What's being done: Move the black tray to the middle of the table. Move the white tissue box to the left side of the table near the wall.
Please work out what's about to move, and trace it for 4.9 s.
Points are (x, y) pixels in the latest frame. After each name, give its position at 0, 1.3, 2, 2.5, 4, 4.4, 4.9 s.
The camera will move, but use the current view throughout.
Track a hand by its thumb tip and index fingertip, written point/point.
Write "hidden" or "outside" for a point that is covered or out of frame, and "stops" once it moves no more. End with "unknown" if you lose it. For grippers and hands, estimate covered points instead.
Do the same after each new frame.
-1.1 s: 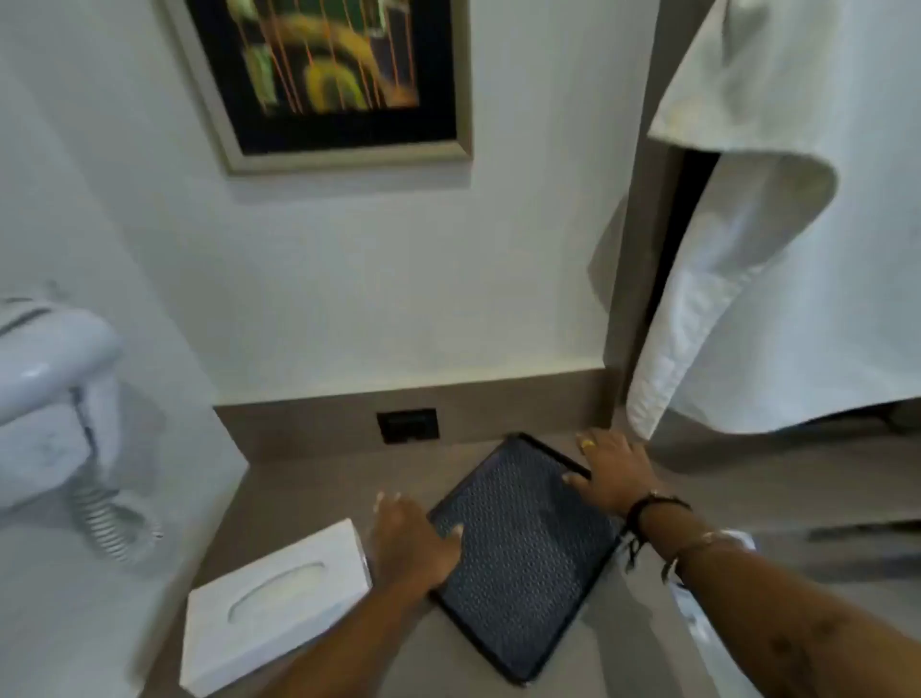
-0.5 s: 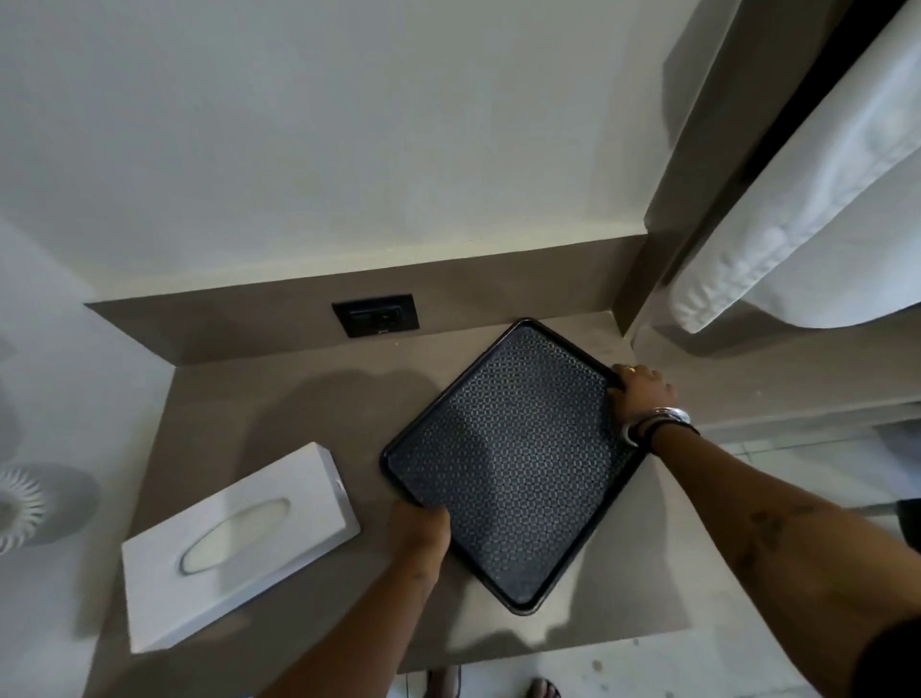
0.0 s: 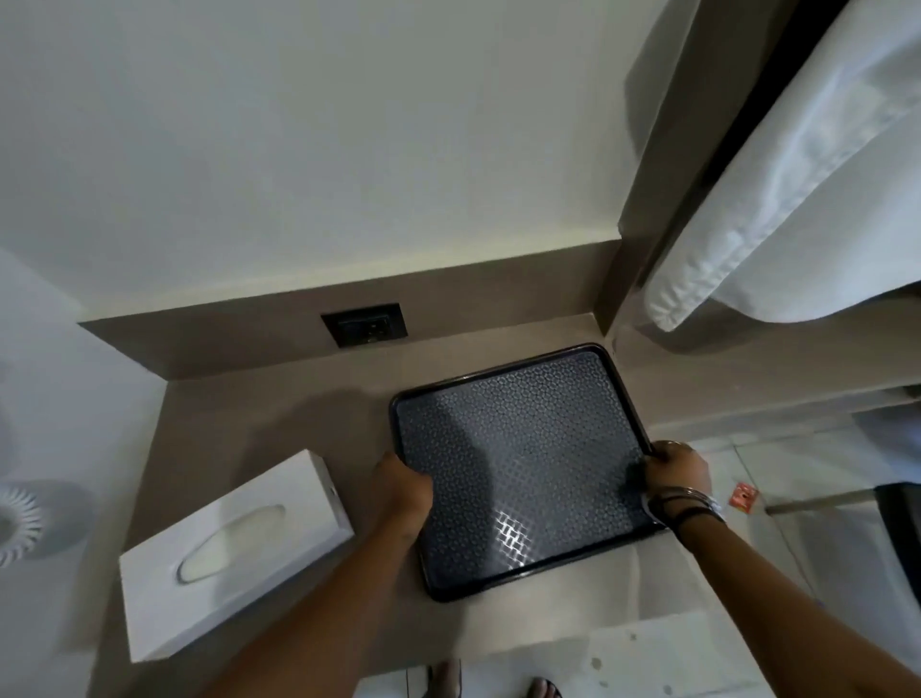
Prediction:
black tray: (521, 468) (519, 489) (493, 423) (486, 407) stops
white tissue box: (235, 551) (235, 551) (235, 551) (235, 551) (234, 540) (188, 486) (178, 449)
left hand: (416, 475)/(418, 476) (535, 659)/(486, 588) (501, 571)/(460, 509) (482, 549)/(453, 491) (267, 584)/(242, 479) (250, 479)/(157, 442) (233, 434)/(138, 423)
right hand: (647, 468)/(645, 461) (563, 640)/(581, 561) (524, 544)/(541, 480) (510, 509)/(528, 453) (356, 617)/(370, 542) stops

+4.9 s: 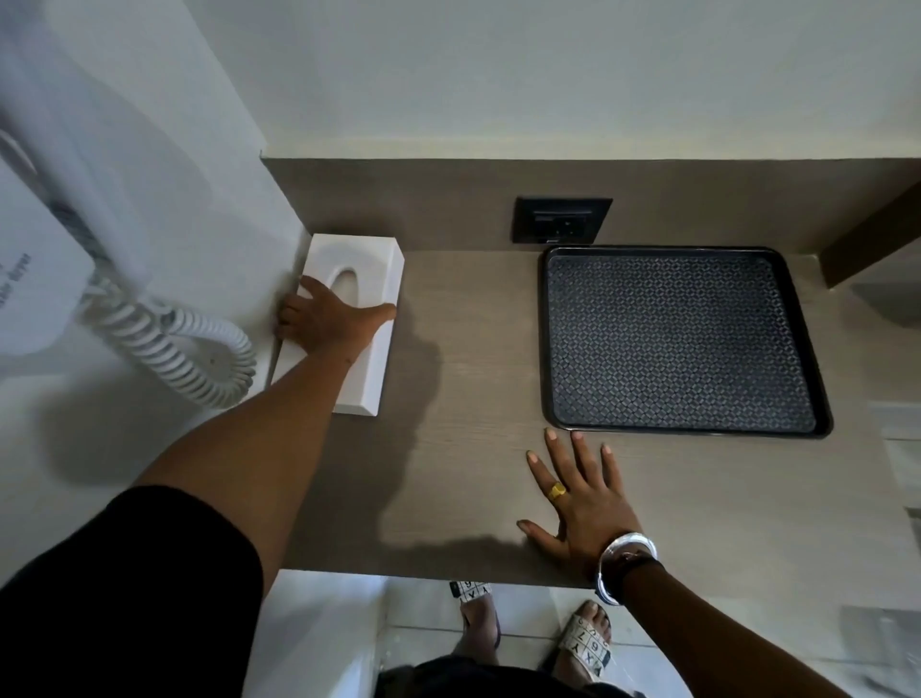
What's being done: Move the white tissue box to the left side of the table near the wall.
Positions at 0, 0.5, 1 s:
left hand: (396, 316)/(302, 285) (429, 385)/(389, 313) (415, 359)/(376, 308)

